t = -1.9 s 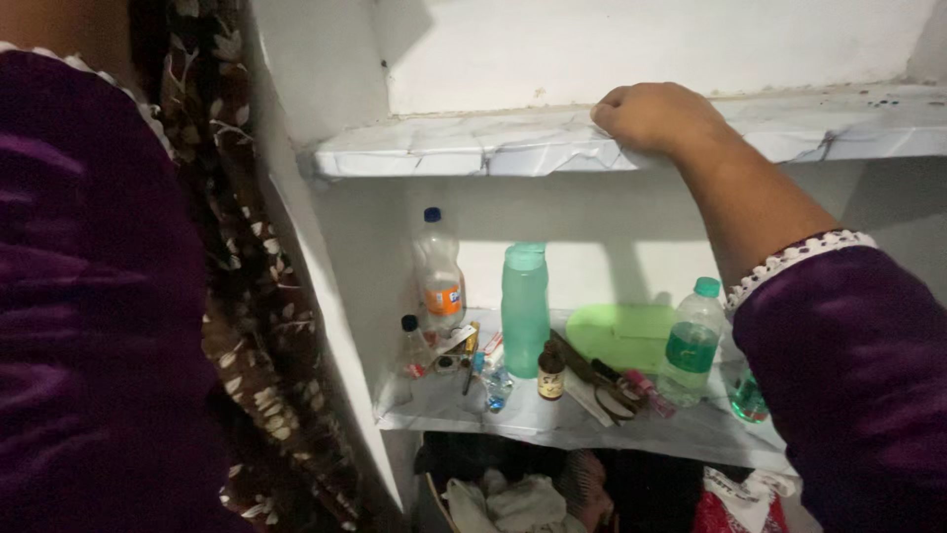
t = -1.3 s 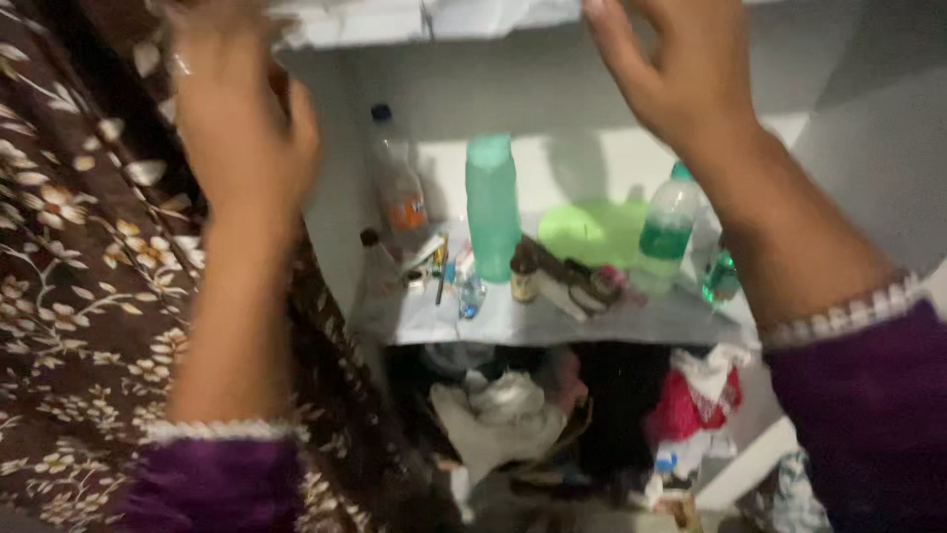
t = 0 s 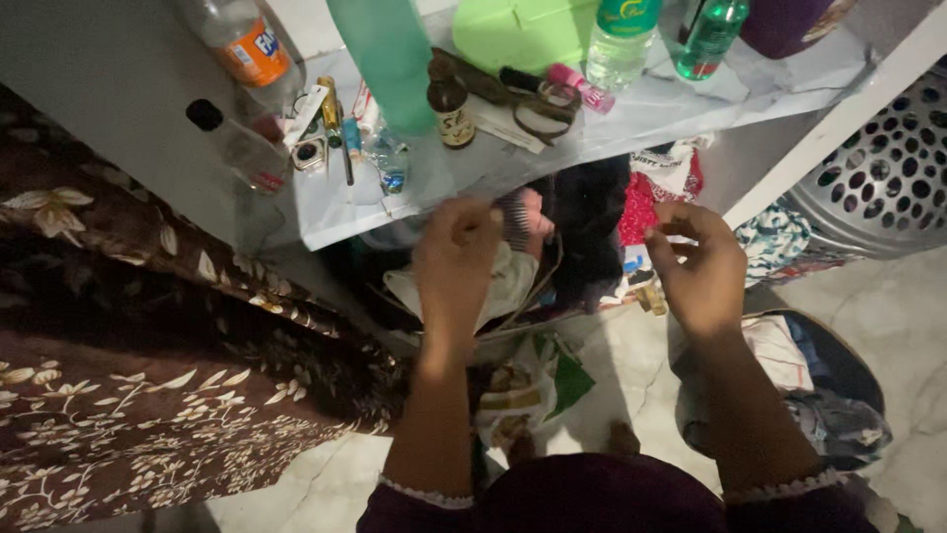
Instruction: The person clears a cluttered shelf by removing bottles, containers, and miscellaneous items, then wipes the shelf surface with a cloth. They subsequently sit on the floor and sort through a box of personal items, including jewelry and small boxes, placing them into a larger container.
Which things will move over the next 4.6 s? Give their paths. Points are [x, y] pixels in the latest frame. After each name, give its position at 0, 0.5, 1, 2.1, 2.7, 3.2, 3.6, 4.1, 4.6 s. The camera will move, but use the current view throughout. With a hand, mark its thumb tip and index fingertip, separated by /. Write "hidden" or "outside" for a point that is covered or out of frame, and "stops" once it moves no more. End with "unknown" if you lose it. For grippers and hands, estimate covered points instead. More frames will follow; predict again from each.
bundle of white clothes: [500, 284] [455, 236] [456, 219] [436, 191] [442, 232] [389, 246] stops
left hand: [487, 220]/[482, 218] [438, 263]/[427, 262] [349, 173]/[368, 157] [419, 207]/[410, 183] [426, 233]/[425, 211] [522, 211]/[501, 165] [543, 210]/[525, 164] [472, 174]/[462, 130] [473, 160]/[424, 117]
right hand: [653, 231]/[659, 220] [712, 225]/[713, 210] [722, 238]/[716, 221] [472, 188]/[449, 165] [496, 237]/[496, 232] [536, 189]/[530, 178] [562, 190]/[556, 178] [583, 128]/[602, 83] unknown

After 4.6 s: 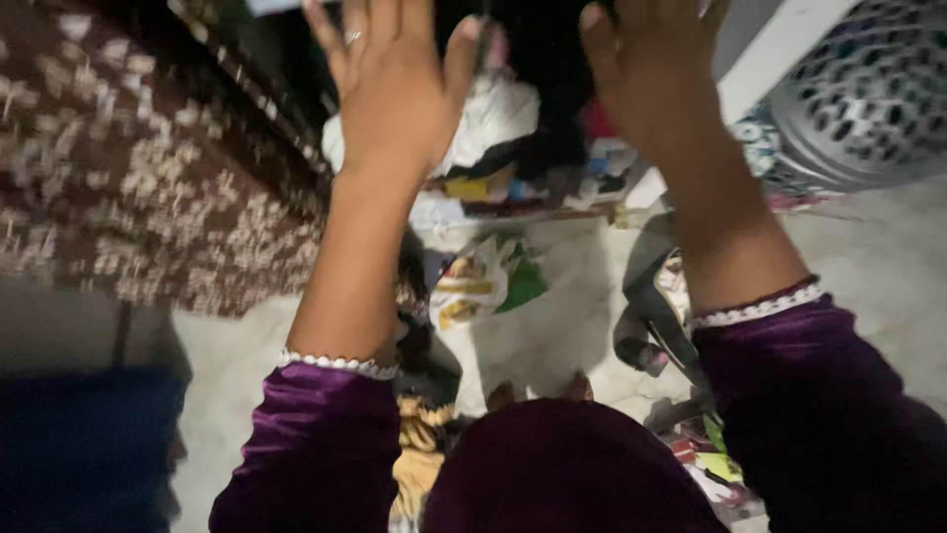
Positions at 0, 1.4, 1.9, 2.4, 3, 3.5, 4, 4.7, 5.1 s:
left hand: [473, 25]/outside [552, 102]/[494, 34] [568, 108]/[525, 40] [546, 117]/[498, 52] [556, 103]/outside outside outside outside outside

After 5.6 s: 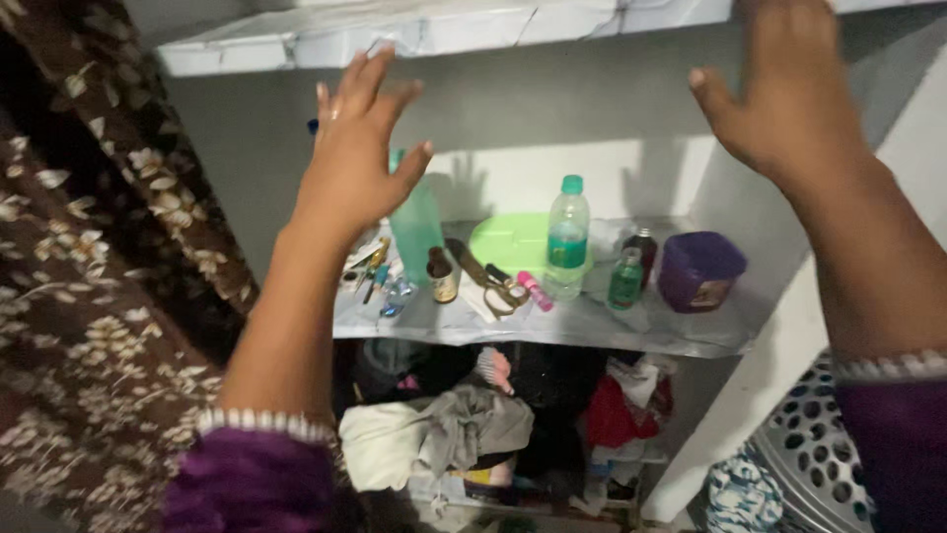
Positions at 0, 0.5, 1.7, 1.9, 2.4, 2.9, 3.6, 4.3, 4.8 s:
bundle of white clothes: [436, 432] [436, 432] [480, 308] [484, 282] [513, 295] [541, 139] stops
left hand: [423, 162]/[413, 93] [463, 322]/[463, 307] [443, 343]/[438, 330] [429, 314]/[427, 297] [468, 365]/[471, 341] [525, 302]/[528, 296] [545, 32]/outside outside outside
right hand: [702, 89]/[742, 21] [653, 256]/[651, 233] [508, 376]/[514, 356] [527, 363]/[532, 348] [530, 373]/[536, 342] [592, 312]/[595, 307] outside outside outside

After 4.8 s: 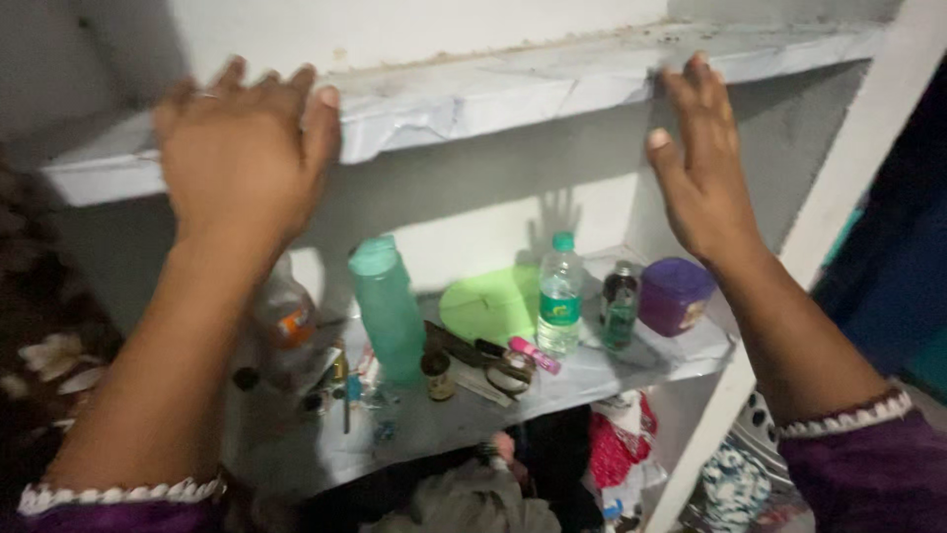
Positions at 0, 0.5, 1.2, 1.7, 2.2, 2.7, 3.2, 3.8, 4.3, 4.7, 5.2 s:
clear water bottle with green label: [558, 298] [558, 298] [545, 230] [547, 196] [566, 235] [590, 248] stops
purple lidded container: [675, 295] [692, 271] [702, 268] [674, 258] [671, 241] [656, 273] stops
tall mint green bottle: [389, 311] [389, 311] [389, 311] [389, 311] [389, 311] [389, 311] [399, 261] [459, 262] [691, 250] [714, 233] [705, 239]
left hand: [315, 107]/[307, 85] [591, 290]/[544, 252] [596, 234]/[554, 220] [587, 203]/[551, 187] [592, 246]/[554, 236] [559, 264]/[537, 237] [437, 270]/[376, 256] [514, 281]/[436, 239] [701, 272]/[657, 222] [720, 270]/[691, 219] [710, 294]/[715, 269]
right hand: [659, 141]/[681, 74] [706, 290]/[698, 256] [694, 285]/[698, 254] [655, 265]/[679, 232] [649, 262]/[676, 225] [656, 262]/[690, 213] [598, 293]/[620, 245] [592, 305]/[587, 269] [657, 321]/[707, 273] [685, 292]/[729, 251] [684, 295]/[740, 253]

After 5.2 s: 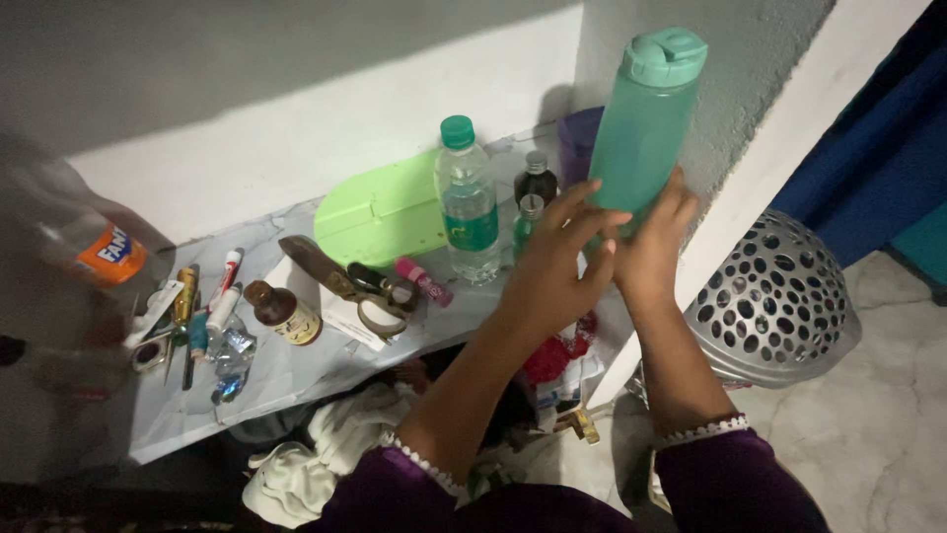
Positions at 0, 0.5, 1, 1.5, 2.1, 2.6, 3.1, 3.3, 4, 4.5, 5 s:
tall mint green bottle: [642, 133] [558, 268] stops
small clear bottle with black cap: [62, 367] [62, 367] [62, 367] [128, 450] [271, 394] [292, 402] [231, 448] [246, 417] [277, 370] [310, 379] [533, 488]
silver and blue blister pack: [231, 363] [231, 363] [231, 363] [231, 363] [231, 363] [186, 410] [203, 441] [180, 433] [232, 370] [266, 376] [493, 446]
Fanta bottle with blue cap: [77, 230] [77, 230] [77, 230] [77, 230] [77, 230] [77, 230] [77, 230] [77, 230] [86, 292] outside outside
left hand: [608, 250]/[619, 215] [432, 307]/[442, 294] [201, 408]/[189, 393] [162, 432]/[156, 429] [249, 404]/[253, 384] [234, 409]/[233, 397] [257, 434]/[246, 410] [183, 384]/[164, 366] [151, 272]/[113, 270] [125, 421]/[96, 376] [310, 517]/[311, 389]
right hand: [601, 219]/[678, 164] [528, 274]/[532, 268] [378, 355]/[376, 349] [299, 418]/[290, 402] [291, 439]/[304, 359] [306, 434]/[319, 366] [254, 484]/[260, 438] [264, 452]/[273, 406] [300, 395]/[306, 361] [327, 404]/[338, 365] [518, 491]/[548, 432]

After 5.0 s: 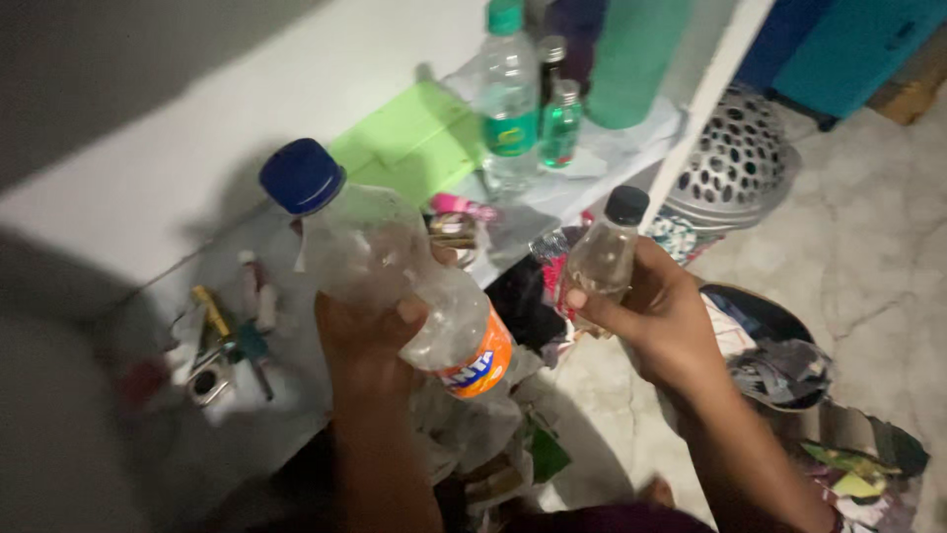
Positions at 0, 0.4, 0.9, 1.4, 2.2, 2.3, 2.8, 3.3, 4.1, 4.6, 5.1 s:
small clear bottle with black cap: [602, 259] [815, 297] [937, 382] outside outside outside [869, 446] [794, 434] [778, 419] [778, 419] hidden
silver and blue blister pack: [555, 246] [754, 294] outside outside outside outside [901, 431] [821, 425] hidden hidden hidden
Fanta bottle with blue cap: [400, 274] [797, 273] outside outside outside outside [868, 409] [787, 391] [770, 378] stops
left hand: [424, 311]/[381, 223] [702, 299]/[682, 225] [857, 358]/[841, 278] outside outside outside [858, 427]/[865, 406] [785, 399]/[787, 384] [799, 375]/[797, 356] [910, 391]/[917, 374] outside
right hand: [575, 304]/[585, 252] [778, 341]/[795, 291] [906, 414]/[936, 356] [946, 479]/outside outside outside [852, 452]/[871, 445] [784, 435]/[797, 434] [810, 432]/[833, 433] outside outside

